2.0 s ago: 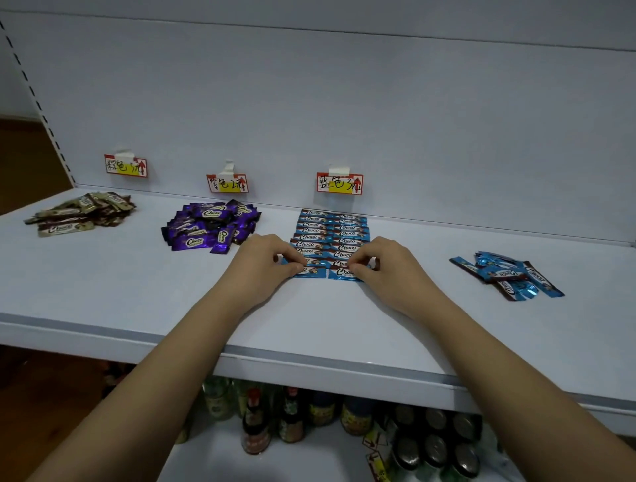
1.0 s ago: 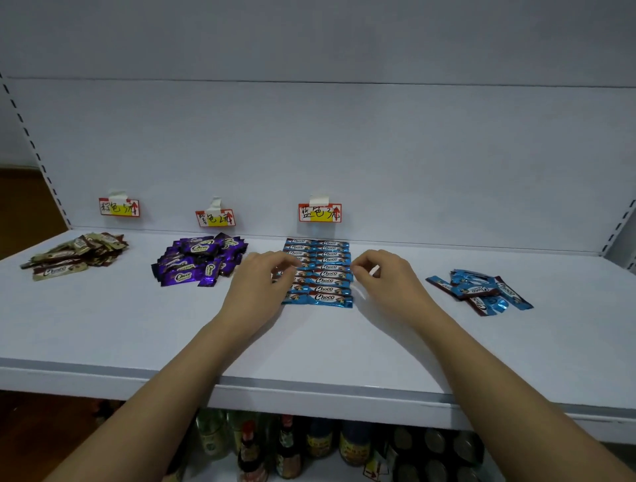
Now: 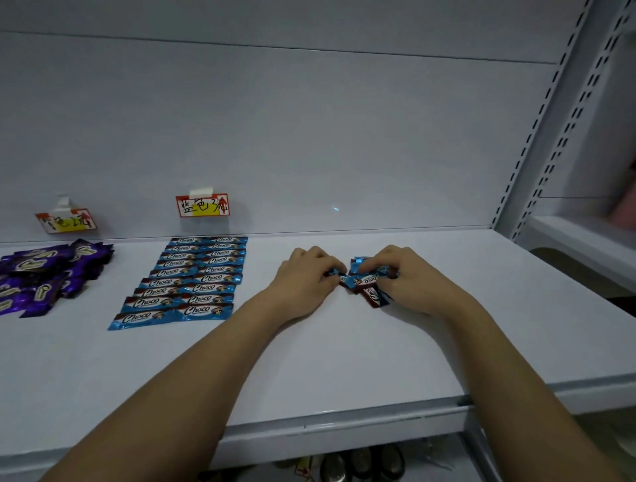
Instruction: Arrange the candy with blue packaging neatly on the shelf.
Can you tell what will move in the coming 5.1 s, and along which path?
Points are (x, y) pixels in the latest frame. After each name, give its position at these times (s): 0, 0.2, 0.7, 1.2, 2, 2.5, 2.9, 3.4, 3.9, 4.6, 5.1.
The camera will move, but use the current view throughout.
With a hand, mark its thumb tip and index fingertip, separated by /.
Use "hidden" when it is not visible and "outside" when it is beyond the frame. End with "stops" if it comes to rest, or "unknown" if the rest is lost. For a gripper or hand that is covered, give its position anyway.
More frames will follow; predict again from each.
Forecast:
blue Choco candy bar: (336, 274) (329, 278) (320, 245) (314, 252) (175, 304) (149, 327) (152, 325) (132, 330) stops
blue Choco candy bar: (366, 279) (367, 276) (382, 250) (377, 249) (228, 310) (190, 322) (188, 326) (193, 327) stops
blue Choco candy bar: hidden hidden hidden hidden hidden hidden hidden hidden (357, 290) (331, 269) (310, 252)
blue Choco candy bar: hidden hidden hidden hidden hidden hidden hidden hidden (371, 281) (373, 277) (359, 276)
left hand: (339, 272)/(346, 265) (335, 281)/(334, 273) (313, 252)/(310, 245) (317, 253)/(319, 239) (163, 304)/(171, 288) (125, 319)/(132, 309) (130, 316)/(138, 306) (199, 290)/(210, 277) (342, 278)/(348, 274) (322, 275)/(325, 258) (318, 263)/(312, 250)
right hand: (381, 277)/(357, 270) (372, 277)/(357, 267) (379, 255)/(378, 247) (382, 250)/(385, 243) (235, 305)/(228, 298) (201, 303)/(197, 309) (198, 307)/(197, 308) (251, 278)/(247, 283) (373, 274)/(366, 275) (378, 261)/(373, 256) (369, 270)/(358, 263)

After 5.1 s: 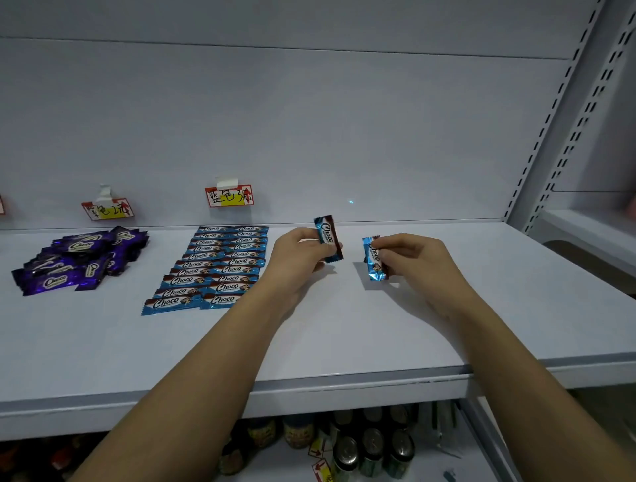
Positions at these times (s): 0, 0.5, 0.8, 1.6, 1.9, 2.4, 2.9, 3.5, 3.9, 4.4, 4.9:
blue Choco candy bar: (328, 238) (338, 249) (314, 244) (149, 321) (161, 316) (163, 318) stops
blue Choco candy bar: (374, 258) (379, 265) (366, 264) (210, 316) (206, 313) (220, 316) stops
blue Choco candy bar: hidden hidden hidden hidden hidden (367, 262) (383, 254) (361, 230) (354, 230) (345, 224) (363, 221)
left hand: (336, 247)/(330, 236) (330, 247)/(329, 239) (311, 251)/(314, 234) (146, 307)/(156, 300) (160, 303)/(167, 297) (229, 270)/(233, 258) (371, 253)/(381, 244) (361, 244)/(358, 237) (350, 233)/(351, 220) (340, 222)/(335, 214) (357, 229)/(353, 220)
right hand: (383, 254)/(373, 247) (382, 264)/(380, 250) (368, 259)/(365, 248) (219, 302)/(214, 303) (220, 303)/(215, 303) (272, 273)/(267, 275) (409, 238)/(399, 238) (401, 248)/(391, 247) (390, 246)/(395, 249) (404, 239)/(386, 240) (397, 248)/(393, 217)

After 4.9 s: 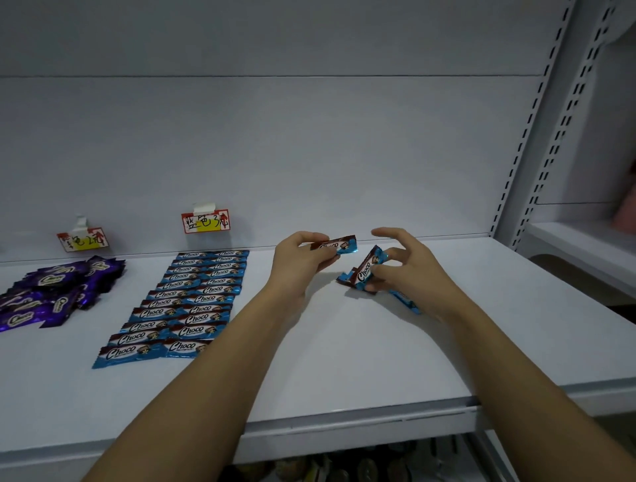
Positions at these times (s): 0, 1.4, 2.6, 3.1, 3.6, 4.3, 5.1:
blue Choco candy bar: (335, 245) (80, 391) hidden hidden hidden hidden hidden
blue Choco candy bar: (368, 267) (183, 360) hidden hidden hidden hidden hidden
blue Choco candy bar: hidden (323, 305) (357, 279) (342, 260) (338, 261) (347, 257) (281, 258)
blue Choco candy bar: (350, 281) (350, 281) (350, 281) (359, 274) (396, 268) (389, 291) (344, 275)
blue Choco candy bar: (405, 301) (405, 301) (405, 301) (405, 301) (405, 301) (385, 298) (334, 288)
left hand: (333, 252)/(328, 243) (109, 358)/(119, 348) (350, 285)/(360, 271) (328, 255)/(335, 264) (337, 263)/(348, 265) (352, 253)/(365, 255) (290, 247)/(309, 252)
right hand: (375, 271)/(369, 239) (187, 350)/(186, 349) (385, 258)/(372, 261) (364, 273)/(361, 264) (400, 272)/(398, 269) (398, 301)/(396, 297) (350, 283)/(336, 287)

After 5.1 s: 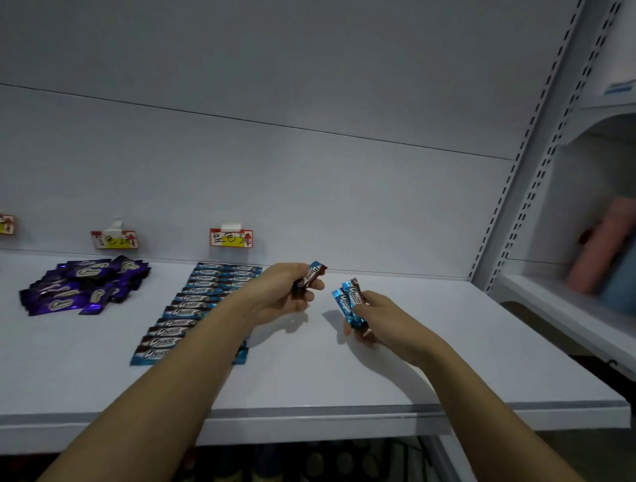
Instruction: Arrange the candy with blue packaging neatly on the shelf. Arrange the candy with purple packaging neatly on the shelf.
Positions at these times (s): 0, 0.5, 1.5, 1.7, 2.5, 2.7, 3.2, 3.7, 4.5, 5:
blue Choco candy bar: (309, 277) (157, 322) (176, 343) (143, 366) (152, 380) (150, 385) stops
blue Choco candy bar: (355, 297) (246, 296) (217, 310) (220, 351) (212, 371) stops
blue Choco candy bar: (346, 307) (237, 308) (214, 315) (219, 356) (215, 364) (219, 357) stops
pile of purple Choco candies: (84, 284) (84, 284) (84, 284) (84, 284) (84, 284) (84, 284) (100, 287) (109, 293) (88, 296) (4, 320)
left hand: (312, 270)/(326, 276) (152, 323)/(168, 303) (178, 337)/(182, 328) (145, 349)/(147, 341) (150, 361)/(169, 350) (123, 327)/(143, 313) (92, 300)/(69, 251) (93, 290)/(96, 264) (78, 305)/(88, 263) outside/(7, 273)
right hand: (357, 305)/(345, 307) (250, 305)/(241, 307) (224, 312)/(221, 316) (225, 346)/(228, 342) (217, 337)/(216, 342) (189, 314)/(179, 317) (85, 259)/(110, 255) (99, 256)/(97, 273) (92, 264)/(89, 282) (13, 280)/(20, 287)

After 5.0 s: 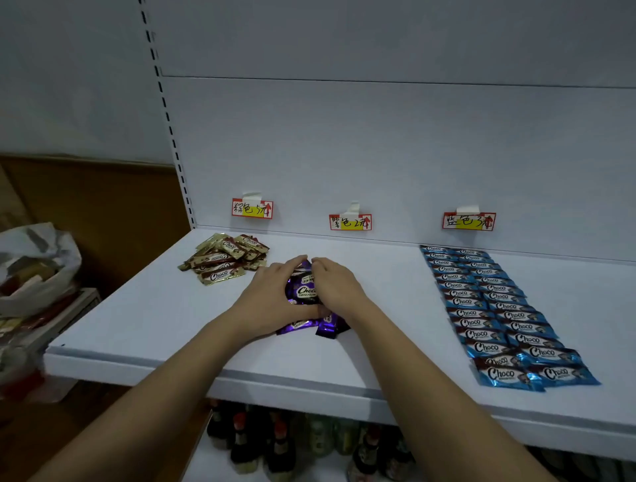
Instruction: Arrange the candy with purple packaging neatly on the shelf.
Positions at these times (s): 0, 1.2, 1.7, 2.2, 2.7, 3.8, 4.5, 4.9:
purple Choco candy: hidden (298, 302) (307, 226) (327, 245) (326, 241) stops
purple Choco candy: hidden (318, 254) (340, 241) (355, 251) (351, 245) (336, 234) stops
purple Choco candy: hidden hidden hidden hidden hidden (299, 269) (304, 237) (309, 234)
purple Choco candy: hidden hidden hidden hidden hidden (316, 269) (319, 268) (343, 235)
left hand: (328, 307)/(308, 256) (299, 304)/(308, 295) (302, 229)/(306, 225) (322, 243)/(323, 239) (330, 256)/(332, 244) (302, 269)/(304, 266) (298, 241)/(309, 232) (300, 239)/(308, 235)
right hand: (319, 263)/(310, 267) (323, 252)/(323, 246) (353, 239)/(354, 238) (369, 255)/(351, 250) (364, 259)/(352, 245) (315, 265)/(315, 266) (324, 274)/(324, 268) (346, 222)/(343, 224)

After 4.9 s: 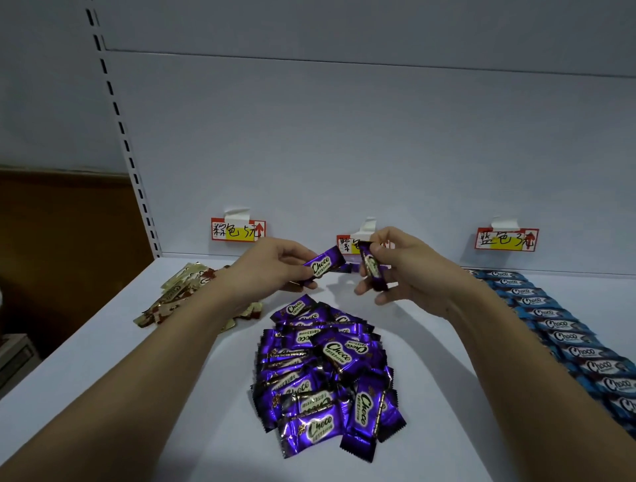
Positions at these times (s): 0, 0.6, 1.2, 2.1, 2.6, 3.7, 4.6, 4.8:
purple Choco candy: (321, 264) (332, 282) (330, 284) (336, 277) stops
purple Choco candy: (373, 266) (401, 287) (402, 275) (411, 270) hidden hidden hidden hidden
purple Choco candy: hidden hidden hidden hidden (302, 308) (313, 288) (314, 255) (314, 257)
purple Choco candy: hidden hidden hidden hidden (340, 318) (345, 285) (361, 251) (353, 255)
left hand: (310, 272)/(319, 265) (326, 282)/(331, 276) (324, 280)/(328, 278) (340, 286)/(344, 281) (333, 279)/(343, 280) (308, 296)/(311, 286) (312, 256)/(308, 247) (312, 257)/(305, 248)
right hand: (372, 247)/(368, 251) (414, 275)/(402, 267) (413, 286)/(400, 277) (380, 291)/(362, 287) (359, 285)/(348, 287) (355, 291)/(352, 290) (379, 252)/(364, 247) (364, 255)/(361, 256)

